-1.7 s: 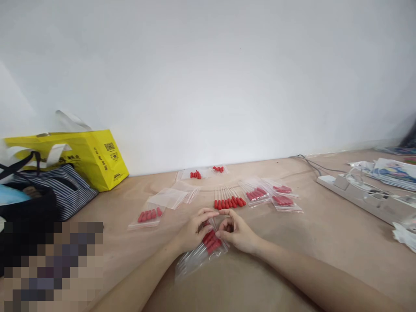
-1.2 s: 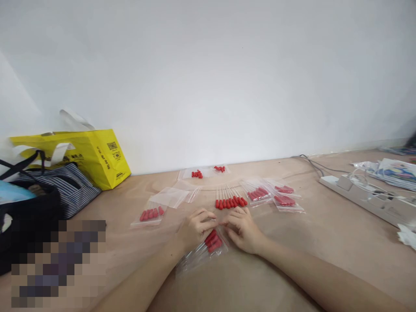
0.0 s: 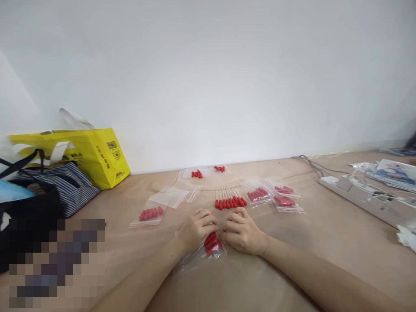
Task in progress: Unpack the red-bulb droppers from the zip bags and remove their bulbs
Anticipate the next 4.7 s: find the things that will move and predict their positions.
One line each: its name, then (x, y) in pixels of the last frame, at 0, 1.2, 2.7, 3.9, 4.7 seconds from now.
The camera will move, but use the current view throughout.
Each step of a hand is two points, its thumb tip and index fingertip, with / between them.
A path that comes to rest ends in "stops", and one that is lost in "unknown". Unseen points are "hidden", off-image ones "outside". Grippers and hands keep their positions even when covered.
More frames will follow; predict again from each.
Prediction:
clear zip bag: (201, 252) (200, 252) (200, 250) (204, 237) (205, 238)
left hand: (216, 227)/(219, 231) (215, 226)/(217, 231) (217, 229)/(213, 234) (205, 250)/(209, 224) (205, 251)/(209, 227)
right hand: (224, 233)/(224, 239) (225, 235)/(228, 240) (221, 233)/(227, 239) (218, 252)/(213, 228) (221, 239)/(225, 232)

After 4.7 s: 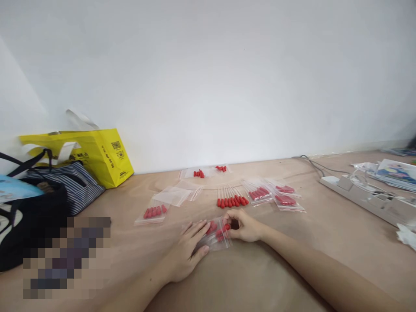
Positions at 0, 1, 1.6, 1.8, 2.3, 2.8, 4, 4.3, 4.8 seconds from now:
pair of red-bulb droppers: (226, 228) (235, 225) (242, 186) (224, 185) (212, 202) (208, 206) stops
pair of red-bulb droppers: hidden hidden hidden hidden hidden hidden (220, 236) (227, 230) (242, 208)
left hand: (207, 248)/(212, 225) (201, 245)/(205, 222) (199, 244)/(203, 222) (198, 244)/(202, 222) (198, 245)/(203, 222) (198, 245)/(202, 222) (202, 250)/(208, 227) unknown
right hand: (223, 237)/(227, 230) (236, 233)/(235, 224) (241, 189)/(242, 187) (223, 188)/(221, 187) (212, 206)/(212, 209) (218, 210)/(218, 213) (221, 244)/(220, 236) (228, 234)/(225, 231) (240, 210)/(240, 208)

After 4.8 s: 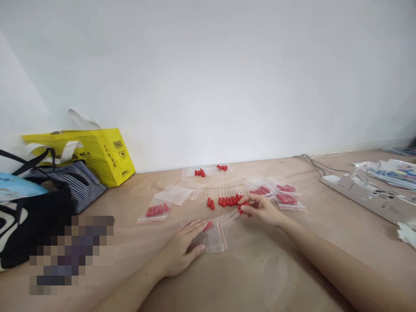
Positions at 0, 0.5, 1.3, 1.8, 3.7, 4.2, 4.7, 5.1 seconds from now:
clear zip bag: (206, 237) (206, 236) (208, 236) (206, 237) (172, 203) stops
clear zip bag: (155, 211) (155, 211) (155, 211) (155, 211) hidden (137, 211) (158, 228) (187, 250)
pair of red-bulb droppers: (243, 206) (220, 199) stops
right hand: (241, 208)/(241, 206) (220, 195)/(216, 195) (219, 230)/(218, 228) (212, 230)/(215, 227) (220, 207)/(217, 204) (221, 208)/(216, 204) (211, 236)/(207, 230) (201, 288)/(192, 252)

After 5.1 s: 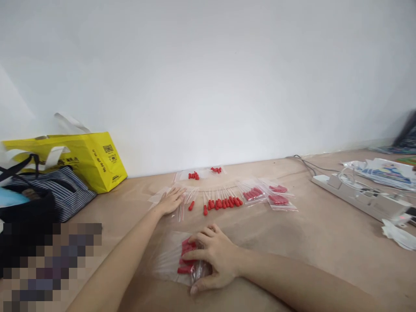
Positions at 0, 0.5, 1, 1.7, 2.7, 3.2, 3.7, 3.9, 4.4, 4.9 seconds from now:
clear zip bag: (162, 211) (147, 226) (144, 238) stops
clear zip bag: (177, 258) (195, 246) (196, 245) (196, 247) (196, 249) (198, 250) (196, 253) (198, 251) (202, 239) (202, 240)
empty clear zip bag: (164, 198) (154, 213) (147, 218) stops
empty clear zip bag: (185, 192) (185, 192) (177, 183) (154, 212) (151, 213) stops
left hand: (184, 196)/(186, 190) (172, 202)/(170, 200) (180, 185)/(181, 187) (175, 212)/(171, 218) (210, 227)/(219, 226) (209, 227)/(216, 233) (209, 230)/(210, 238) (205, 230)/(212, 226) (201, 256)/(203, 223) (202, 252)/(204, 225)
right hand: (192, 298)/(184, 260) (218, 272)/(208, 244) (219, 272)/(209, 243) (219, 269)/(210, 235) (224, 235)/(217, 236) (218, 233)/(220, 238) unknown

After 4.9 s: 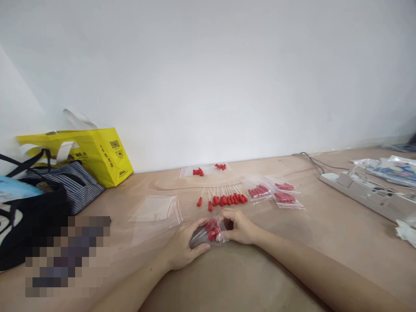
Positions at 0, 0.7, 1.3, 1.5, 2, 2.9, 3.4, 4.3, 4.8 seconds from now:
bunch of red-bulb droppers: (214, 233) (221, 229) (233, 227) (233, 229) (255, 192) (206, 200) stops
right hand: (217, 241)/(217, 229) (221, 236)/(223, 231) (231, 237)/(230, 227) (231, 242)/(229, 229) (248, 198)/(248, 193) (200, 205)/(204, 201) (220, 204)/(219, 203) (217, 232)/(215, 227) (215, 241)/(217, 231)

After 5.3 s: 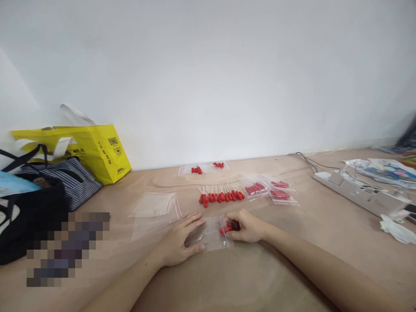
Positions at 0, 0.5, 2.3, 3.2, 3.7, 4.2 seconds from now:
clear zip bag: (209, 234) (210, 237) (143, 230) stops
clear zip bag: (281, 196) hidden (283, 197) (208, 233) (207, 228) (208, 226)
pair of red-bulb droppers: (226, 230) (258, 182) hidden hidden hidden hidden
left hand: (202, 244)/(206, 222) (199, 238)/(197, 217) (155, 206)/(149, 202) (205, 237)/(210, 222) (209, 223)/(216, 214) (220, 225)/(222, 208)
right hand: (228, 237)/(227, 234) (255, 188)/(255, 185) (272, 187)/(270, 188) (218, 226)/(217, 225) (222, 215)/(224, 220) (221, 221)/(224, 224)

